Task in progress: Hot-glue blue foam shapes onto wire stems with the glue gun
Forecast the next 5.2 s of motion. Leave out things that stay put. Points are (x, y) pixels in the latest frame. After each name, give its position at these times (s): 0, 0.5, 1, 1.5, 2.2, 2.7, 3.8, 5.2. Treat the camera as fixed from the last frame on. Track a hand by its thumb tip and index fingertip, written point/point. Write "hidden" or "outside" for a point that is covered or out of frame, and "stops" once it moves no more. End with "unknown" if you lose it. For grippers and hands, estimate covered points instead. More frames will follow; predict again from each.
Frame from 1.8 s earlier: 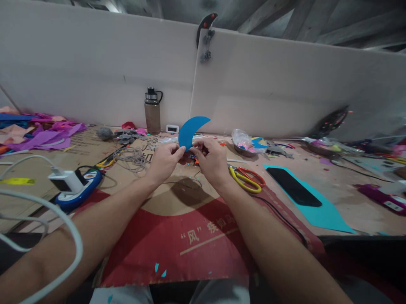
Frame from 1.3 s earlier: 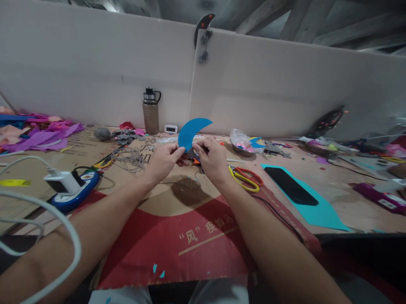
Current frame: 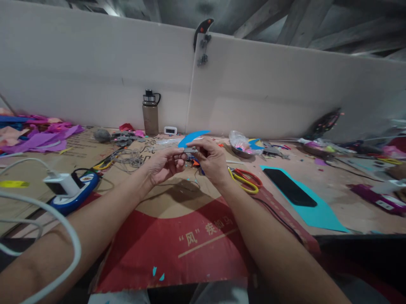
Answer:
blue foam crescent on a wire stem: (191, 138) (189, 158) (176, 161) (152, 147) (171, 156) (170, 158) (163, 153) (158, 154)
dark blue hot glue gun: (195, 161) (195, 161) (195, 161) (195, 161) (195, 161) (195, 161) hidden (192, 143)
left hand: (185, 151)/(183, 152) (191, 150)/(191, 144) (183, 146)/(181, 143) (155, 131)/(156, 130) (183, 146)/(180, 145) (177, 145)/(177, 146) (173, 143)/(167, 141) (166, 146)/(161, 144)
right hand: (192, 150)/(189, 147) (194, 145)/(198, 150) (185, 148)/(184, 150) (174, 168)/(170, 172) (194, 145)/(191, 147) (206, 136)/(195, 143) unknown

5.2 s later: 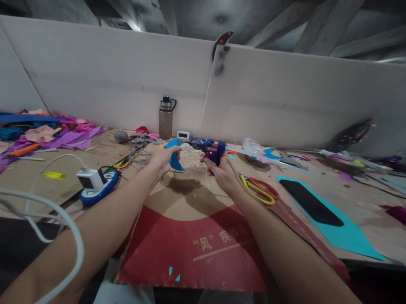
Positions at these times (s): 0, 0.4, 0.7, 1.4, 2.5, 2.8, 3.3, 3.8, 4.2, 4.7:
left hand: (182, 149)/(178, 147) (185, 148)/(180, 147) (185, 149)/(180, 147) (187, 151)/(183, 149) (189, 153)/(183, 149) (189, 152)/(184, 148) (189, 152)/(184, 151) (187, 150)/(183, 148) (185, 149)/(182, 148) (184, 147)/(180, 147)

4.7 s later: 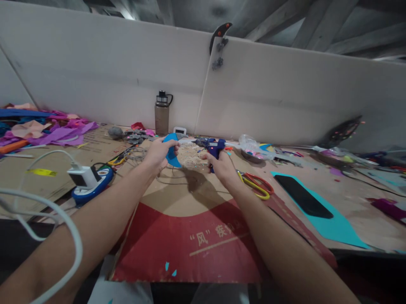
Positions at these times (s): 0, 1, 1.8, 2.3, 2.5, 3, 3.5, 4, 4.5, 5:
blue foam crescent on a wire stem: (171, 151) (184, 151) (181, 155) (184, 163) (185, 163) (186, 163) (187, 162) (190, 154) (197, 143) (209, 137)
dark blue hot glue gun: (213, 146) (208, 162) stops
left hand: (180, 143)/(176, 143) (193, 146)/(189, 145) (192, 149)/(188, 148) (195, 155)/(194, 154) (196, 158)/(195, 157) (200, 160)/(197, 160) (201, 159)/(198, 160) (196, 159)/(199, 157) (193, 156)/(188, 143) (203, 155)/(201, 157)
right hand: (206, 153)/(206, 154) (187, 151)/(191, 151) (198, 147)/(194, 151) (199, 147)/(195, 150) (201, 146)/(198, 148) (204, 145)/(201, 148) (204, 145)/(204, 150) (203, 151)/(206, 156) (200, 152)/(205, 154) (204, 150)/(207, 154)

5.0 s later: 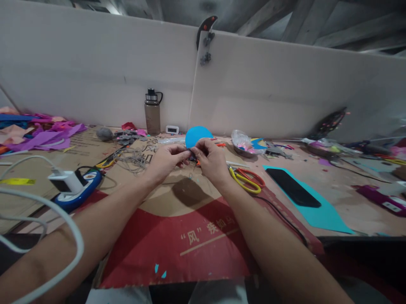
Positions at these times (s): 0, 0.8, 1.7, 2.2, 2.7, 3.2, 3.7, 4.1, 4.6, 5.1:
blue foam crescent on a wire stem: (197, 134) (200, 133) (174, 116) (182, 126) (176, 123) (178, 125) (183, 127) (180, 126) (181, 128) (177, 125)
dark blue hot glue gun: (195, 160) (195, 160) (195, 160) (197, 156) (221, 130) (194, 138) (190, 142) stops
left hand: (192, 153)/(191, 156) (190, 150)/(190, 148) (163, 132)/(161, 133) (170, 136)/(169, 138) (164, 136)/(164, 137) (168, 137)/(167, 138) (172, 138)/(171, 140) (171, 136)/(171, 140) (172, 137)/(171, 140) (169, 135)/(169, 139)
right hand: (193, 148)/(196, 152) (195, 147)/(194, 149) (204, 148)/(205, 158) (202, 161)/(207, 164) (214, 144)/(214, 142) (195, 152)/(194, 148) stops

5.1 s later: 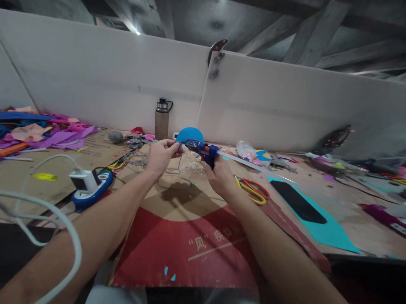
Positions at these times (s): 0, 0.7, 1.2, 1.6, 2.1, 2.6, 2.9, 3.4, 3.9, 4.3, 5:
blue foam crescent on a wire stem: (190, 133) (189, 130) (196, 138) (202, 141) (206, 140) (207, 140) (209, 140) (199, 147) (185, 144) (186, 138) (188, 134)
dark blue hot glue gun: (204, 149) (210, 149) (211, 164) (222, 167) stops
left hand: (182, 142)/(181, 145) (178, 140)/(177, 142) (184, 146)/(184, 147) (187, 149)/(189, 149) (193, 150)/(190, 150) (192, 151)/(190, 150) (193, 151)/(195, 151) (196, 151)/(195, 155) (197, 156)/(196, 159) (200, 155)/(197, 158) (196, 152)/(193, 152)
right hand: (204, 161)/(203, 154) (206, 158)/(207, 156) (212, 161)/(217, 167) (188, 154)/(195, 151) (199, 150)/(198, 153) (200, 150)/(199, 153) (200, 150)/(200, 152) (198, 152)/(198, 156) (200, 153)/(195, 155) (200, 156)/(199, 157) (202, 155)/(201, 155)

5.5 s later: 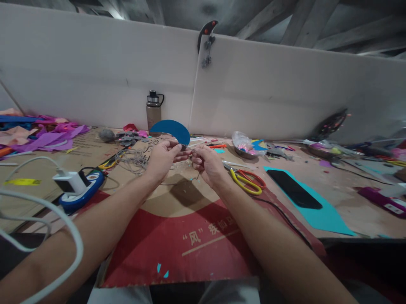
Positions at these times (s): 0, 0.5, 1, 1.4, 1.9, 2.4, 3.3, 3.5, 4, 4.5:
blue foam crescent on a wire stem: (173, 127) (171, 127) (179, 129) (181, 128) (156, 123) (158, 120) stops
dark blue hot glue gun: (209, 161) (209, 161) (209, 161) (209, 161) (209, 161) (203, 155) (191, 143) stops
left hand: (184, 145)/(180, 145) (182, 144)/(178, 144) (186, 148)/(185, 148) (188, 149)/(187, 150) (166, 137)/(166, 137) (169, 136)/(167, 136) (170, 140)/(169, 141) stops
right hand: (194, 149)/(199, 151) (193, 149)/(199, 151) (192, 148)/(190, 148) (191, 149)/(194, 152) (179, 171)/(179, 178) unknown

